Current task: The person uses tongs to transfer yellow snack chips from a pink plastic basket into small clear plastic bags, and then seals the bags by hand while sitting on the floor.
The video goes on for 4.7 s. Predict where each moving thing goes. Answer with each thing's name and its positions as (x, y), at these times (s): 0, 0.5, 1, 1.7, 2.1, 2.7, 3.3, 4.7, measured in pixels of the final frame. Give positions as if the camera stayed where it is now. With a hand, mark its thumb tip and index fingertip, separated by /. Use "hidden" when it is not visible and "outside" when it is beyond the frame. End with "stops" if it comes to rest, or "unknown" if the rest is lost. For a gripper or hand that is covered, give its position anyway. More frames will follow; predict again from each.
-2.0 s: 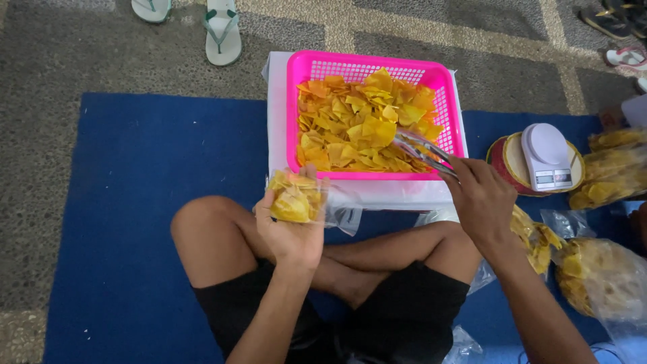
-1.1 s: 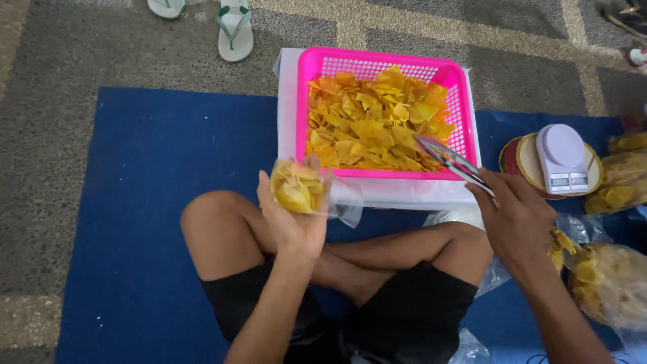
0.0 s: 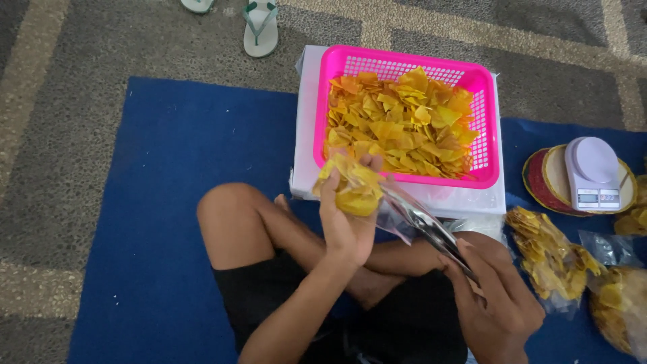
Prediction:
metal tongs: (430, 229) (427, 230) (426, 230) (425, 237) (434, 238) (462, 159) (466, 165) (455, 162)
small clear bag of chips: (355, 188) (349, 188) (350, 189) (348, 191) (325, 188) (320, 189) (318, 186) (321, 191)
left hand: (333, 173)/(350, 154) (324, 169)/(340, 156) (326, 172)/(341, 160) (328, 176)/(343, 161) (296, 171)/(313, 157) (288, 169)/(306, 156) (287, 167)/(305, 155) (292, 172)/(307, 162)
right hand: (442, 262)/(459, 243) (447, 267)/(468, 248) (447, 267)/(466, 244) (441, 271)/(456, 248) (453, 269)/(465, 245) (462, 173)/(478, 162) (465, 186)/(485, 176) (459, 179)/(476, 168)

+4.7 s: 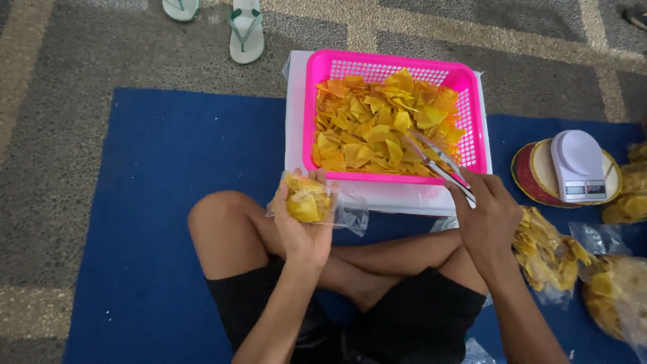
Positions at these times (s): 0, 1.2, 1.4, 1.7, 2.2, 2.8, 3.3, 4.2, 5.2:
metal tongs: (441, 165) (426, 244) (430, 246) (420, 242) (415, 242) (408, 234) (404, 236) (406, 235) (435, 150)
small clear bag of chips: (310, 200) (319, 182) (318, 183) (317, 182) (311, 181) (330, 194) (324, 192) (329, 194) (316, 222)
left hand: (280, 183)/(296, 172) (295, 163)/(313, 149) (293, 161)/(308, 152) (292, 164)/(305, 150) (283, 163)/(295, 151) (313, 182)/(332, 166) (304, 179)/(317, 165) (315, 182)/(325, 165) (306, 205)/(312, 189)
right hand: (446, 182)/(461, 170) (443, 275)/(457, 246) (444, 281)/(461, 246) (441, 276)/(455, 247) (439, 275)/(452, 251) (423, 263)/(436, 242) (422, 265)/(435, 243) (421, 264)/(433, 245) (431, 173)/(457, 164)

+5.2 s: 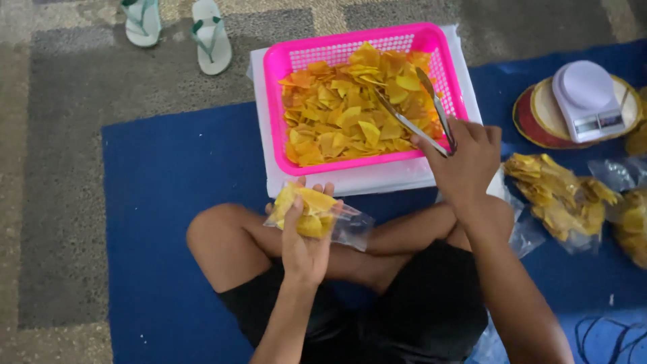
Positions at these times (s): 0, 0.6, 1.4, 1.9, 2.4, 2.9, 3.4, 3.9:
metal tongs: (421, 117) (449, 128) stops
small clear bag of chips: (309, 212) (392, 247) (603, 173) (630, 86) (601, 88) (609, 96) stops
left hand: (292, 198)/(300, 180) (409, 243)/(407, 226) (424, 263)/(417, 238) (403, 272)/(396, 248) (403, 267)/(396, 246) (403, 266)/(398, 244) (395, 260)/(392, 239) (398, 257)/(395, 238)
right hand: (419, 142)/(445, 128) (437, 257)/(441, 253) (646, 190)/(634, 189) outside (643, 91)/(633, 103) (635, 149)/(642, 149) (547, 196)/(554, 188) (546, 183)/(569, 173)

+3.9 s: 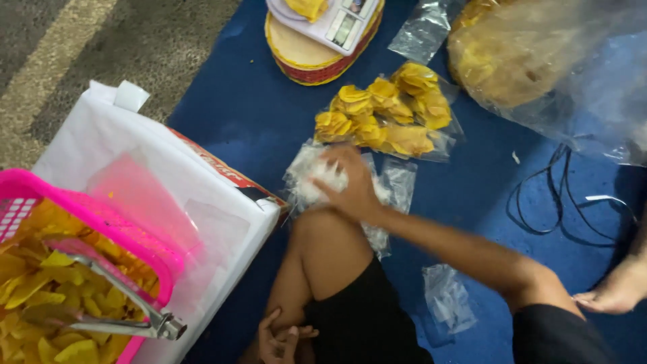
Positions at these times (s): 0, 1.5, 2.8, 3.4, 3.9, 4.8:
small clear bag of chips: (306, 8) (331, 145) (350, 136) (293, 101) (321, 101) hidden
right hand: (314, 181)/(320, 157) (352, 136)/(354, 137) (379, 126)/(380, 124) (314, 86)/(310, 97) (344, 94)/(351, 97) (435, 248)/(440, 237)

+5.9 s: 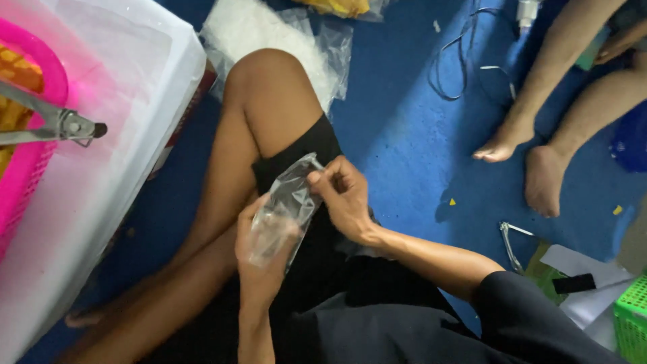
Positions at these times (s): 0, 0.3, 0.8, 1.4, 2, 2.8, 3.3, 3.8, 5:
crumpled empty clear plastic bag: (286, 209) (299, 209) (292, 195) (279, 201) (358, 105) (373, 112) stops
empty clear plastic bag: (337, 56) (337, 56) (337, 56) (337, 56) (337, 56) (337, 56) (274, 173) (225, 236) (217, 264)
left hand: (299, 232)/(272, 199) (285, 225)/(272, 210) (253, 237)/(225, 252) (257, 238)/(258, 231) (256, 233)/(238, 216) (261, 237)/(247, 219) (254, 256)/(227, 218) (184, 279)/(190, 266) (205, 286)/(182, 272)
right hand: (313, 178)/(325, 183) (321, 164)/(328, 175) (318, 162)/(322, 177) (312, 170)/(315, 181) (380, 117)/(384, 117) (335, 70)/(349, 52) (297, 179)/(300, 171) (257, 203)/(258, 203) (246, 225)/(245, 223)

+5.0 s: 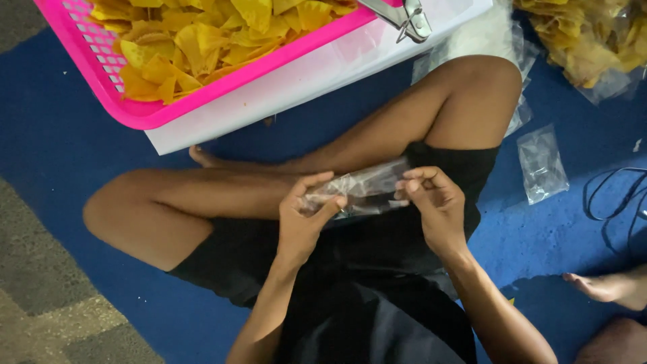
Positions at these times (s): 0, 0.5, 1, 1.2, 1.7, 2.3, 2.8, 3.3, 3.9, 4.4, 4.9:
metal tongs: (399, 14) (399, 14) (399, 14) (399, 14) (399, 14) (399, 14) (399, 14) (399, 14) (399, 14) (399, 14) outside
empty clear plastic bag: (359, 190) (364, 195) (365, 200) (361, 208) (366, 194) (343, 209) (336, 215) (334, 213) (242, 214) outside outside
left hand: (345, 201)/(330, 174) (341, 199)/(333, 175) (341, 203)/(336, 175) (353, 208)/(343, 178) (313, 233)/(316, 152) (330, 191)/(317, 161) (333, 203)/(323, 173) (328, 183)/(323, 164) (216, 195)/(208, 152) outside outside
right hand: (408, 180)/(405, 178) (409, 188)/(406, 182) (392, 205)/(401, 189) (388, 209)/(392, 189) (400, 191)/(403, 191) (356, 206)/(363, 206) (357, 203)/(359, 205) (349, 207)/(357, 205) (352, 230)/(381, 192) outside outside

